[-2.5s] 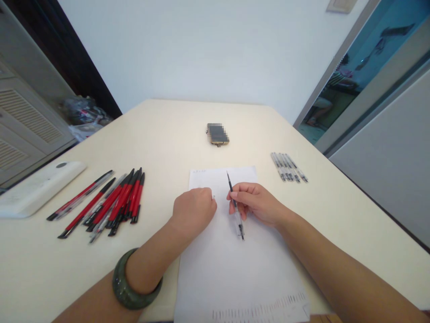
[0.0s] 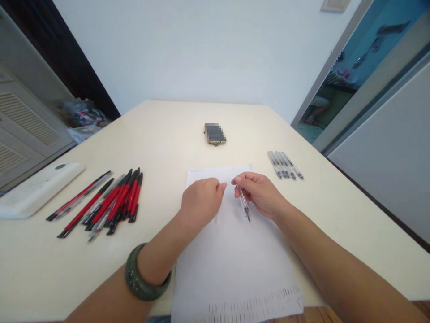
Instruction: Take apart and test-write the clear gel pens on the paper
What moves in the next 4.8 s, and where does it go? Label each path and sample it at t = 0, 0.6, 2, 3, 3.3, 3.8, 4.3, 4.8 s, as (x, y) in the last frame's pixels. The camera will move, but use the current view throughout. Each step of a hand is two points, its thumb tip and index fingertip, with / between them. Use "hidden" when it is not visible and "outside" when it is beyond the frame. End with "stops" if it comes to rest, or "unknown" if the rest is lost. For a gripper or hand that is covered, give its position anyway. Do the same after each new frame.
clear pen barrel with clicker: (245, 205) (240, 197) (253, 197) (252, 197) (251, 196) (252, 196) (256, 198) (219, 211)
left hand: (224, 185)/(218, 196) (229, 198)/(224, 208) (189, 209)/(189, 182) (190, 203)/(187, 184) (198, 202)/(196, 202) (205, 225)/(203, 219) (207, 227)/(202, 219) (219, 229)/(211, 217)
right hand: (237, 180)/(234, 186) (241, 180)/(239, 180) (254, 180)/(254, 189) (254, 179)/(253, 187) (253, 179)/(253, 188) (249, 180)/(252, 186) (250, 186)/(247, 181) (228, 207)/(228, 200)

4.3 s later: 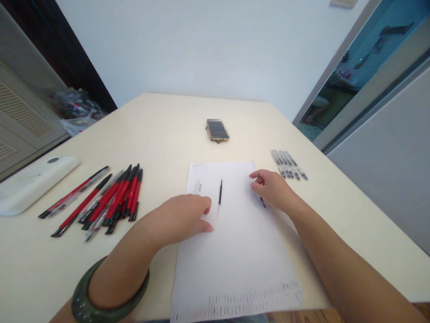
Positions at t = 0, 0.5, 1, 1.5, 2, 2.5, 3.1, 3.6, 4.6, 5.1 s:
clear pen barrel with clicker: (260, 197) (225, 211) (216, 210) (218, 212) (218, 212) (217, 208) (216, 206) (215, 205) (216, 219) (216, 220)
black ink refill: (220, 195) (220, 195) (220, 195) (234, 188) (240, 191) (253, 176) (243, 185) (252, 176) (234, 209) (235, 209)
left hand: (211, 227)/(205, 219) (224, 229)/(215, 216) (213, 220)/(205, 225) (214, 220)/(206, 224) (215, 220)/(207, 224) (214, 217)/(207, 222) (216, 213)/(208, 218) (215, 212)/(208, 218) (216, 229)/(207, 231) (216, 228)/(206, 231)
right hand: (254, 185)/(251, 180) (234, 207)/(234, 200) (236, 199)/(222, 190) (235, 198)/(234, 199) (248, 197)/(242, 199) (250, 179)/(250, 178) (239, 193)/(239, 189) (248, 180)/(248, 178) (218, 185)/(215, 187) (206, 185)/(205, 185)

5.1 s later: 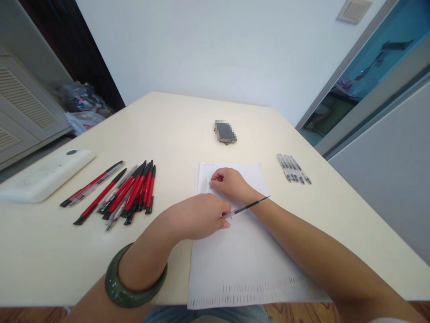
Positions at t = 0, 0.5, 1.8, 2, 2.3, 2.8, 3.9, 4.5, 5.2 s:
clear pen barrel with clicker: (229, 215) (230, 215) (225, 199) (225, 199) (225, 200) (225, 200) (222, 185) (228, 187) (232, 187)
black ink refill: (249, 206) (247, 206) (239, 186) (240, 186) (240, 187) (241, 187) (232, 170) stops
small metal spring: (211, 186) (215, 187) (258, 171) (258, 171) (257, 173) (258, 174) (242, 154) (239, 154) (238, 153)
left hand: (229, 223)/(220, 226) (230, 223)/(220, 225) (227, 203)/(223, 206) (228, 204)/(223, 207) (228, 205)/(223, 208) (228, 206)/(224, 207) (224, 191)/(220, 196) (232, 193)/(229, 194) (235, 191)/(233, 192)
right hand: (216, 184)/(215, 183) (218, 186)/(217, 188) (265, 170)/(262, 166) (265, 170)/(262, 166) (265, 171)/(261, 167) (264, 171)/(261, 167) (255, 180)/(251, 172) (243, 189)/(237, 185) (236, 193)/(236, 193)

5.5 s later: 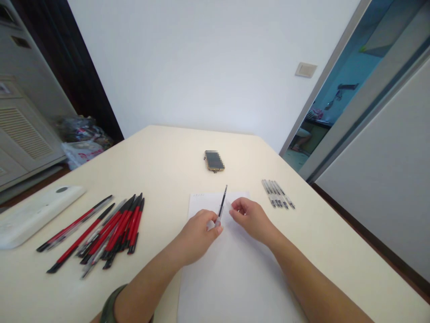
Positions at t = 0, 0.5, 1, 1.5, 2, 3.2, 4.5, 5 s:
clear pen barrel with clicker: (218, 223) (221, 230) (220, 232) (219, 222) (217, 222) (213, 220) (215, 218) (217, 218)
black ink refill: (222, 204) (230, 213) (232, 215) (232, 211) (230, 213) (225, 214) stops
frosted pen grip section: (232, 208) (258, 189) (252, 193) (246, 198) (245, 200) (238, 205) stops
small metal spring: (226, 188) (237, 198) hidden hidden hidden hidden hidden hidden
left hand: (221, 225)/(220, 227) (223, 235)/(224, 235) (223, 235)/(225, 237) (219, 225)/(227, 224) (219, 226)/(226, 224) (221, 220)/(220, 226) stops
right hand: (233, 211)/(233, 212) (260, 192)/(261, 190) (254, 195)/(254, 195) (248, 199)/(249, 199) (244, 203)/(244, 203) (237, 209)/(237, 209) stops

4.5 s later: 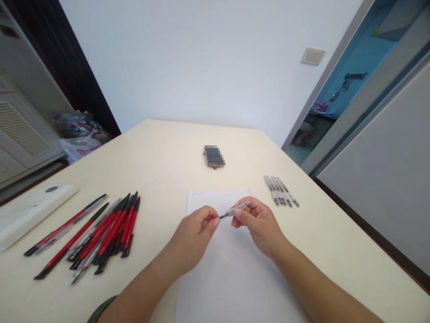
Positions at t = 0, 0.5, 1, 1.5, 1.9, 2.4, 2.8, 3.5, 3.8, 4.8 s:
clear pen barrel with clicker: (214, 220) (216, 219) (216, 219) (217, 220) (212, 222) (209, 222) (218, 219) (222, 226) (221, 228) (261, 195)
black ink refill: (225, 215) (224, 216) (224, 217) (224, 217) (224, 217) (222, 216) (226, 215) (228, 221) (227, 221) (235, 203)
frosted pen grip section: (238, 208) (237, 208) (237, 210) (237, 210) (236, 211) (237, 210) (238, 209) (235, 213) (235, 214) (229, 206)
left hand: (217, 220)/(218, 226) (218, 220)/(220, 226) (216, 216)/(217, 230) (216, 218)/(215, 230) (218, 217)/(219, 221) (218, 221)/(214, 225) (218, 219)/(215, 234) (223, 228)/(215, 244) (224, 231)/(215, 244) (221, 221)/(221, 236)
right hand: (237, 211)/(237, 210) (236, 213)/(236, 212) (235, 213)/(237, 211) (235, 214)/(236, 212) (235, 214)/(236, 212) (235, 213)/(236, 211) (237, 211)/(239, 214) (244, 204)/(244, 217) (243, 203)/(244, 217) (259, 199)/(257, 195)

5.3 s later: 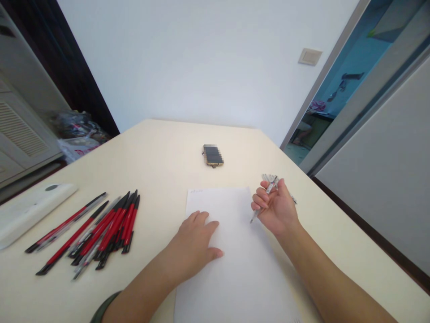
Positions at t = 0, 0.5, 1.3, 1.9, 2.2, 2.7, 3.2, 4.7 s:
clear pen barrel with clicker: (270, 188) (278, 193) (249, 191) (230, 182) (228, 183) (228, 182) (228, 182) (239, 180)
black ink refill: (259, 207) (262, 213) (231, 193) (219, 185) (218, 186) (218, 186) (219, 186) (226, 182)
frosted pen grip section: (255, 214) (256, 219) (225, 195) (213, 188) (212, 189) (211, 189) (212, 189) (220, 183)
right hand: (281, 179)/(266, 185) (285, 183)/(273, 189) (246, 180)/(231, 190) (214, 188)/(212, 189) (212, 189)/(210, 190) (212, 190)/(210, 191) (213, 190)/(211, 192) (218, 183)/(220, 183)

